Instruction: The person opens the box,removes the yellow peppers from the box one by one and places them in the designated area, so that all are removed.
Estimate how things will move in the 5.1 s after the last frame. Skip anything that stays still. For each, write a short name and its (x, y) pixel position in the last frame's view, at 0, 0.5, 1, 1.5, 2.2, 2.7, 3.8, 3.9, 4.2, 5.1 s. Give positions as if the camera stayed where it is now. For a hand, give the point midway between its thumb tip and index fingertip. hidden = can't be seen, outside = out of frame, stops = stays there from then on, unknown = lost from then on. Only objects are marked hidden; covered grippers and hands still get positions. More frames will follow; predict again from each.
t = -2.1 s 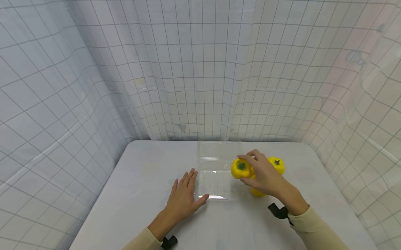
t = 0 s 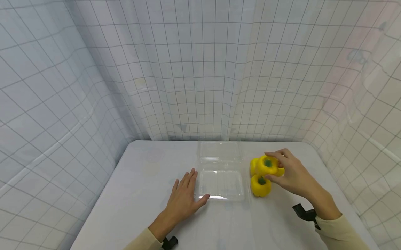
yellow bell pepper: (267, 166) (271, 166) (278, 168) (282, 172) (285, 178) (284, 182) (283, 185) stops
right hand: (259, 166) (263, 166) (269, 168) (274, 172) (277, 178) (276, 182) (275, 185) stops

